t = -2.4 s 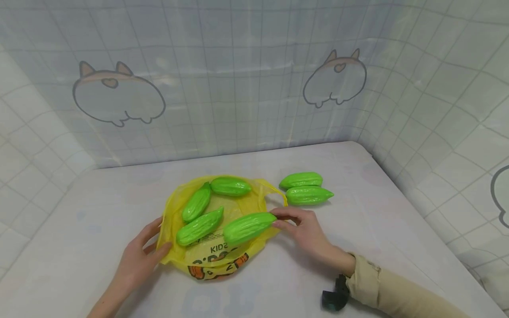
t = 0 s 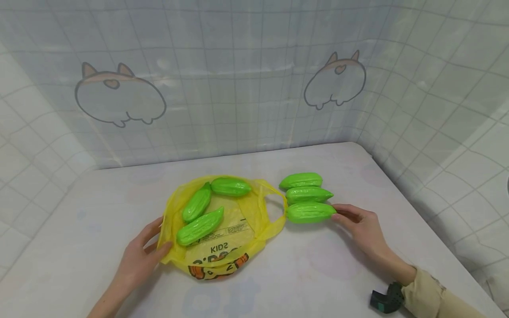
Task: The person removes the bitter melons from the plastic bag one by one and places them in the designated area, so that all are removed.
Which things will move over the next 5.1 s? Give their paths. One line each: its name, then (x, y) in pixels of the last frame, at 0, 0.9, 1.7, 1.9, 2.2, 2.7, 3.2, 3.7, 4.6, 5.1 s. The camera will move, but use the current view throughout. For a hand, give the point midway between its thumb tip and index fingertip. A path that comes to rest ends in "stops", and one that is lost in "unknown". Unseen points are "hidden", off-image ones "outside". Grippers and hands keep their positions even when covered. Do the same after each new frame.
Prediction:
right hand: (327, 213) (327, 213) (326, 213) (326, 213) (326, 213) (330, 209) (311, 207) (279, 210) (235, 218) (221, 218)

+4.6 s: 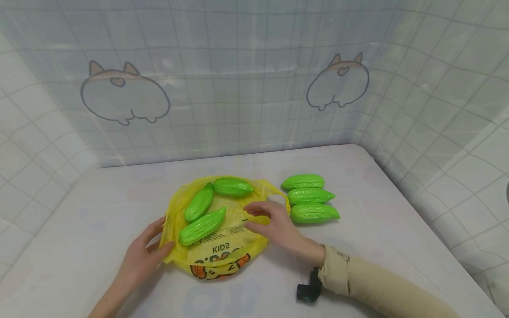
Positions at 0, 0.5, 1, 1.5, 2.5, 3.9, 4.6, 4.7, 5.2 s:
green bitter melon: (202, 227) (202, 227) (202, 227) (201, 227) (201, 230) (215, 223) (238, 214) (243, 213) (261, 206)
right hand: (237, 218) (223, 218) (215, 215) (211, 215) (212, 218) (228, 212) (252, 205) (256, 204) (275, 198)

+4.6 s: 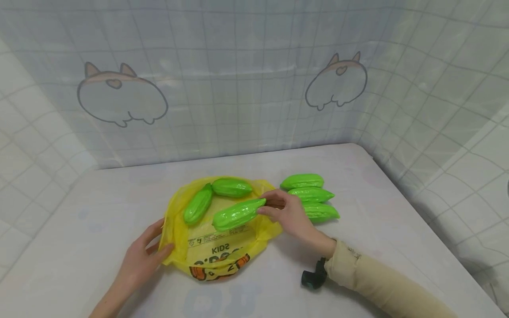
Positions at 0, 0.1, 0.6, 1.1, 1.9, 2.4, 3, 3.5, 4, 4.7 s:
green bitter melon: (237, 216) (242, 214) (261, 207) (278, 198) (311, 186) (331, 182) (345, 182) stops
right hand: (251, 206) (255, 205) (274, 199) (292, 193) (325, 182) (345, 179) (359, 179) (363, 181) (361, 180) (359, 179)

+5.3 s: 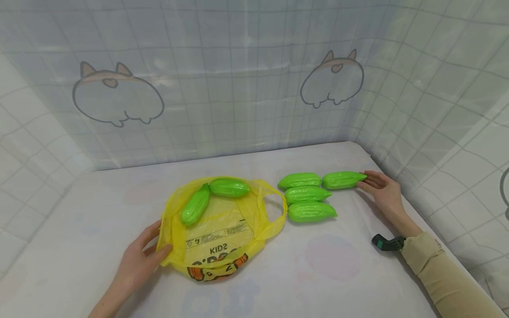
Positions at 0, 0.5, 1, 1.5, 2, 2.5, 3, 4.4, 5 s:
right hand: (357, 177) (359, 176) (365, 168) (327, 169) (282, 183) (253, 190) (241, 193) (234, 189) (235, 188)

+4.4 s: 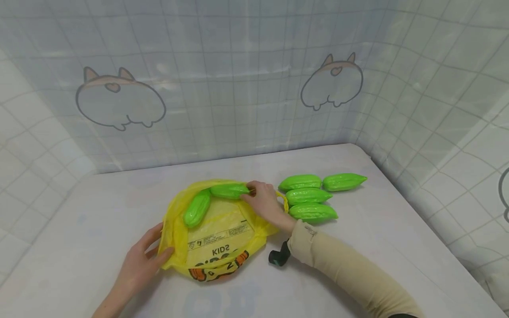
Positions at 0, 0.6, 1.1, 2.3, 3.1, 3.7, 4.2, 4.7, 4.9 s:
green bitter melon: (230, 191) (229, 192) (231, 194) (240, 200) (265, 202) (306, 192) (338, 185) (352, 186) (357, 188)
right hand: (235, 191) (237, 190) (240, 192) (254, 199) (280, 200) (322, 191) (354, 185) (371, 186) (375, 187)

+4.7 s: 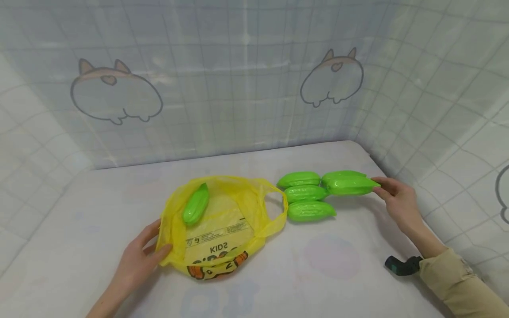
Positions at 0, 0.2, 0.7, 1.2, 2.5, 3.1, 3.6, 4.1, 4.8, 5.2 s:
right hand: (370, 184) (374, 185) (372, 190) (367, 191) (377, 183) (347, 184) (303, 188) (256, 190) (207, 183) (198, 185)

